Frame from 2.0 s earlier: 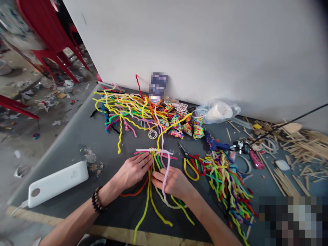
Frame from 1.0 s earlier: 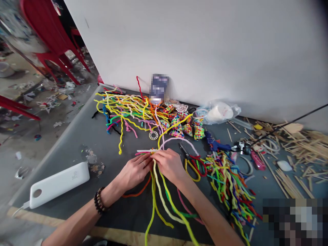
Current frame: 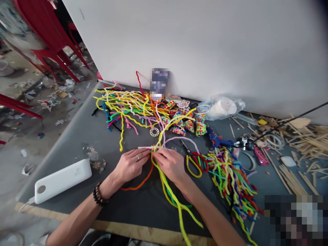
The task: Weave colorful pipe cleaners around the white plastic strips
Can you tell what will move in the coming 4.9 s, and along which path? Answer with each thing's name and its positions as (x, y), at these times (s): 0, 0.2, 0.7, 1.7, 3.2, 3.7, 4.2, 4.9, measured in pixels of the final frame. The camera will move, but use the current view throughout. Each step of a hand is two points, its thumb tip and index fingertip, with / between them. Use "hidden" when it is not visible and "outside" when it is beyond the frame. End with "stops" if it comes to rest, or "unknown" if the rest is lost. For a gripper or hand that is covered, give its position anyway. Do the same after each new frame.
left hand: (141, 158)/(152, 156) (140, 157)/(152, 154) (140, 159)/(153, 155) (145, 160)/(152, 157) (157, 181)/(167, 171) stops
right hand: (157, 154)/(153, 154) (157, 163)/(150, 163) (155, 167)/(151, 168) (154, 147)/(154, 146) unknown

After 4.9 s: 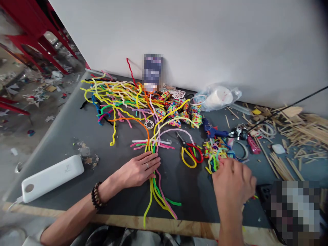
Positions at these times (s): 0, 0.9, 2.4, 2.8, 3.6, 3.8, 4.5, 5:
short teal-green pipe cleaner: hidden (156, 168) (153, 158) (152, 147) (152, 147) (153, 147) hidden hidden
left hand: (154, 174)/(163, 164) (157, 173)/(159, 165) (141, 161)/(148, 158) (137, 153)/(148, 148) (142, 155)/(150, 149) (147, 158)/(160, 150) (148, 154)/(159, 149) (148, 155)/(159, 150)
right hand: (220, 163)/(219, 163) (168, 168)/(162, 166) (166, 157)/(162, 157) (164, 149)/(157, 148) (163, 153)/(156, 148) (161, 153)/(155, 151) (164, 150)/(159, 148) (161, 137)/(156, 125)

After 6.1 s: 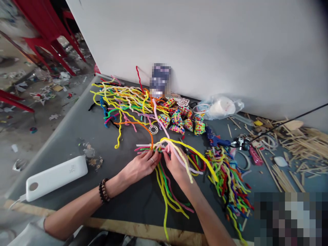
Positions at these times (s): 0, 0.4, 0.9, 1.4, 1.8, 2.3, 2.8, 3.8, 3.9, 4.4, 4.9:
right hand: (165, 150)/(164, 151) (171, 145)/(174, 148) (185, 151)/(186, 138) (165, 149)/(165, 150) (165, 157)/(161, 154) (167, 159)/(160, 157) (165, 159)/(163, 158) (160, 145)/(163, 131) (160, 146)/(161, 132) (160, 145)/(160, 128) (165, 149)/(164, 154)

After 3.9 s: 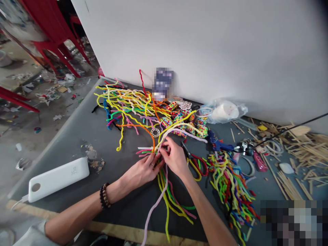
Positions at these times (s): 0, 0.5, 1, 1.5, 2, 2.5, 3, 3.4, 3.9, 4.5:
right hand: (162, 149)/(163, 136) (162, 148)/(162, 131) (167, 153)/(166, 158) (164, 160)/(161, 158) (163, 164)/(158, 161) (166, 173)/(159, 165) (173, 172)/(164, 163) (167, 164)/(161, 158) (167, 158)/(159, 157) (160, 152)/(160, 153)

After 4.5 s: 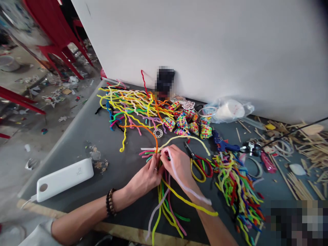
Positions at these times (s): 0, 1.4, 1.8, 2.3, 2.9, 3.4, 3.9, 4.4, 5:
left hand: (155, 171)/(162, 160) (150, 171)/(159, 163) (148, 170)/(157, 162) (149, 171)/(157, 162) (144, 166)/(153, 160) (146, 164)/(152, 159) (145, 161)/(155, 160) (146, 160)/(155, 158) (155, 173)/(166, 165)
right hand: (161, 152)/(161, 153) (161, 156)/(161, 141) (159, 155)/(154, 154) (160, 158)/(155, 157) (160, 160)/(156, 162) (156, 153)/(154, 146) (159, 157)/(153, 157) (157, 163)/(153, 162) (171, 186)/(162, 176)

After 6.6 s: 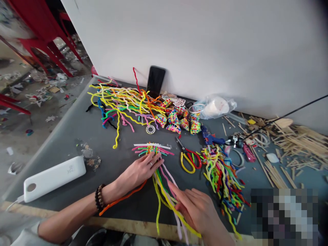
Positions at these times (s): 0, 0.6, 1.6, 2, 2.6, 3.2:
left hand: (149, 167)/(163, 160) (149, 167)/(163, 161) (149, 167)/(163, 160) (149, 164)/(159, 153) (150, 166)/(161, 157) (149, 167)/(161, 158)
right hand: (180, 198)/(170, 180) (178, 214)/(167, 199) (163, 183)/(160, 175) (163, 171)/(157, 170) (163, 154)/(161, 153) (158, 133)/(157, 134)

